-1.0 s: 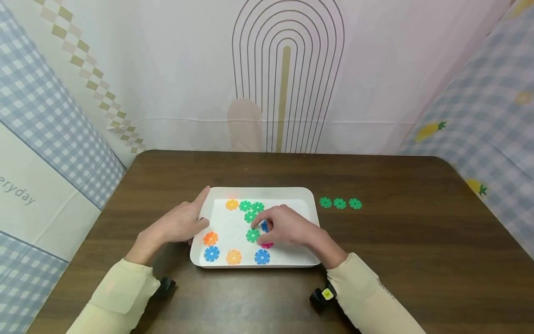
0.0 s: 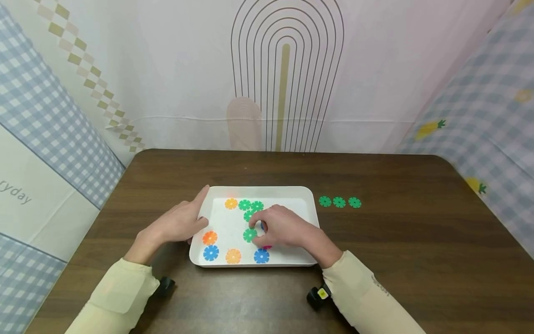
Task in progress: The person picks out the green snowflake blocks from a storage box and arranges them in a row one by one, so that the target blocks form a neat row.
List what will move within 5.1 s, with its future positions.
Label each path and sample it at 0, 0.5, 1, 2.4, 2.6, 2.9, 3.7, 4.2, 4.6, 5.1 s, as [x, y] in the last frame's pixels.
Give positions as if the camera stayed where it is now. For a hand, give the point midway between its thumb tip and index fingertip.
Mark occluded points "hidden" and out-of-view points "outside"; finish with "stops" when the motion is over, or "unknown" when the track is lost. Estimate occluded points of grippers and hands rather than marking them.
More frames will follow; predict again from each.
green snowflake block: [249, 235] [254, 221] [267, 214] [289, 199] [296, 198] [304, 199] [337, 192] [355, 191] [364, 195] [368, 197]
right hand: [254, 235] [259, 225] [272, 219] [296, 203] [303, 202] [311, 203] [343, 196] [361, 194] [370, 197] [375, 200]

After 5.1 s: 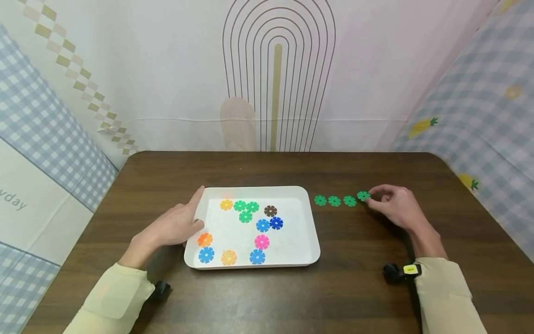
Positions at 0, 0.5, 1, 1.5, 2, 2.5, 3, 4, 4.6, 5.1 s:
right hand: [370, 198] [370, 200] [369, 201] [370, 201] [373, 197] [366, 183] [342, 175] [277, 189] [254, 207] [251, 215]

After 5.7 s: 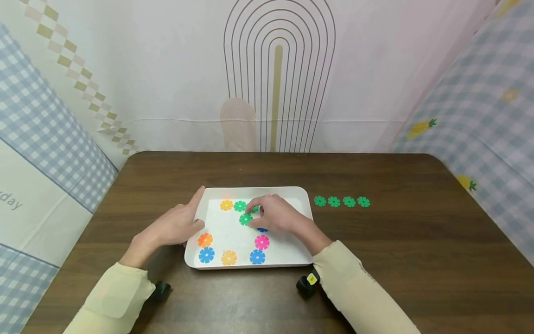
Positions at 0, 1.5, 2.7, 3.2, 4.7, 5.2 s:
green snowflake block: [245, 219] [249, 218] [248, 220] [255, 204] [306, 183] [325, 187]
right hand: [249, 219] [252, 218] [254, 217] [263, 202] [313, 183] [331, 186]

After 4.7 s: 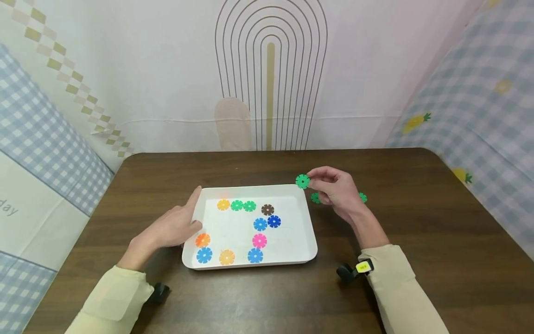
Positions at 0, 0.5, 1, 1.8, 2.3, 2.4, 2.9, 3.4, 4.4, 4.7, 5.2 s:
green snowflake block: [302, 181] [321, 184] [341, 183] [363, 188] [370, 191] [369, 191] [373, 195] stops
right hand: [309, 180] [328, 183] [348, 182] [370, 187] [376, 189] [376, 188] [380, 192] [382, 193] [390, 187] [377, 175] [331, 171]

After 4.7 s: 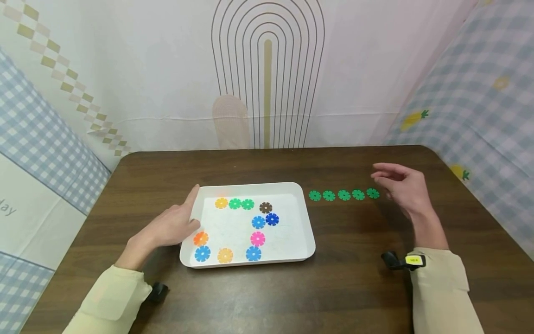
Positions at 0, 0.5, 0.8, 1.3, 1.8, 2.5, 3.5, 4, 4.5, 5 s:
right hand: [375, 172] [329, 169] [298, 172] [262, 185] [250, 197] [252, 201] [251, 206] stops

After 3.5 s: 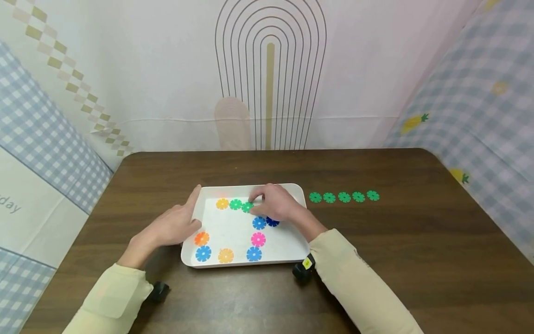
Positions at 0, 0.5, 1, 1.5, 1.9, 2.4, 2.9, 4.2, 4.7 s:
green snowflake block: [248, 207] [248, 206] [247, 210] [247, 210] [247, 209] [248, 207] [252, 203] [271, 194] [280, 192]
right hand: [251, 207] [253, 208] [252, 210] [252, 209] [254, 208] [254, 203] [258, 199] [278, 191] [287, 189]

